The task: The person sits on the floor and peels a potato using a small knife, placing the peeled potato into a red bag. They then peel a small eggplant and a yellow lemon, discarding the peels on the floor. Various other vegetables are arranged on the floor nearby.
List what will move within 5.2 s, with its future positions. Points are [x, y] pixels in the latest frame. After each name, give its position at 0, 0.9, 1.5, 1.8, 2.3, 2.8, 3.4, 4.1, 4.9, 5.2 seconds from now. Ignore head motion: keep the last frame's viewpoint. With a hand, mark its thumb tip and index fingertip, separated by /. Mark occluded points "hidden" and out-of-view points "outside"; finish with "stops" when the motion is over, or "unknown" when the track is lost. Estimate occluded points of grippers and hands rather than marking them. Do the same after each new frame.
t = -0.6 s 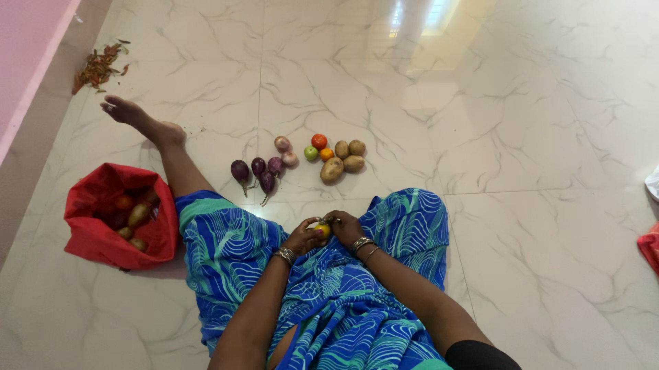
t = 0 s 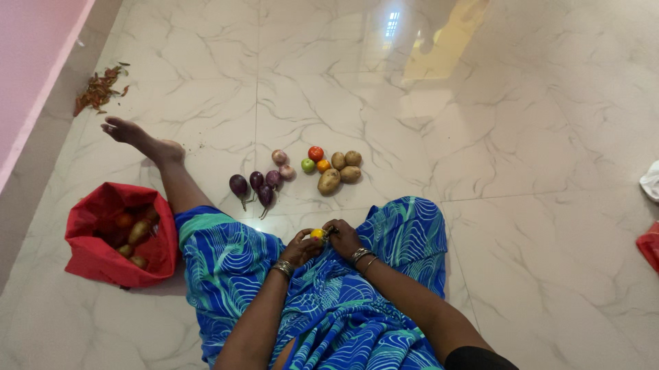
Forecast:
small round yellow fruit: [317, 235] [305, 233] [315, 241] [304, 233] [315, 242] [305, 234] [315, 241] [300, 233] [319, 243] [313, 236]
small crumpled grey-green cloth: [328, 232] [324, 232] [321, 232] [308, 225] [310, 234] [311, 226] [311, 233] [310, 233] [325, 232] [319, 230]
left hand: [317, 235]/[316, 227] [310, 232]/[312, 224] [315, 241]/[316, 229] [307, 233]/[305, 225] [317, 241]/[316, 229] [307, 232]/[305, 224] [319, 241]/[318, 228] [304, 228]/[305, 224] [320, 244]/[322, 233] [313, 237]/[313, 229]
right hand: [332, 234]/[326, 227] [314, 249]/[303, 237] [325, 237]/[318, 225] [322, 242]/[308, 223] [326, 237]/[314, 230] [321, 239]/[314, 227] [323, 235]/[315, 229] [318, 243]/[313, 232] [329, 232]/[325, 224] [324, 237]/[325, 227]

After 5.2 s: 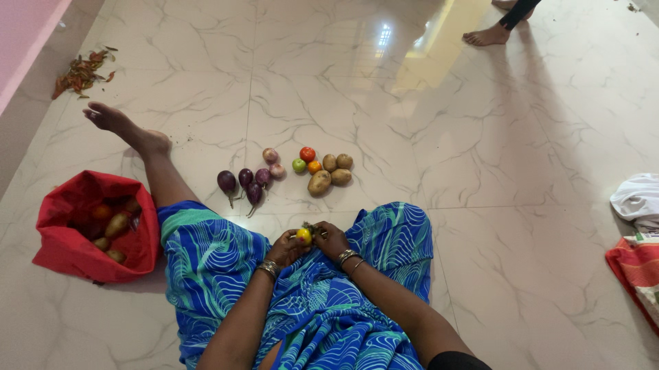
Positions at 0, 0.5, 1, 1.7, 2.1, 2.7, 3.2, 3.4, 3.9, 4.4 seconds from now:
small round yellow fruit: [304, 235] [297, 230] [310, 240] [298, 235] [306, 241] [294, 232] [292, 233] [302, 237] [291, 227] hidden
left hand: [304, 236]/[304, 228] [299, 229]/[300, 224] [307, 238]/[310, 229] [307, 235]/[301, 224] [306, 239]/[308, 228] [293, 230]/[293, 218] [298, 230]/[296, 221] [301, 233]/[302, 224] [291, 226]/[292, 217] [294, 224]/[302, 223]

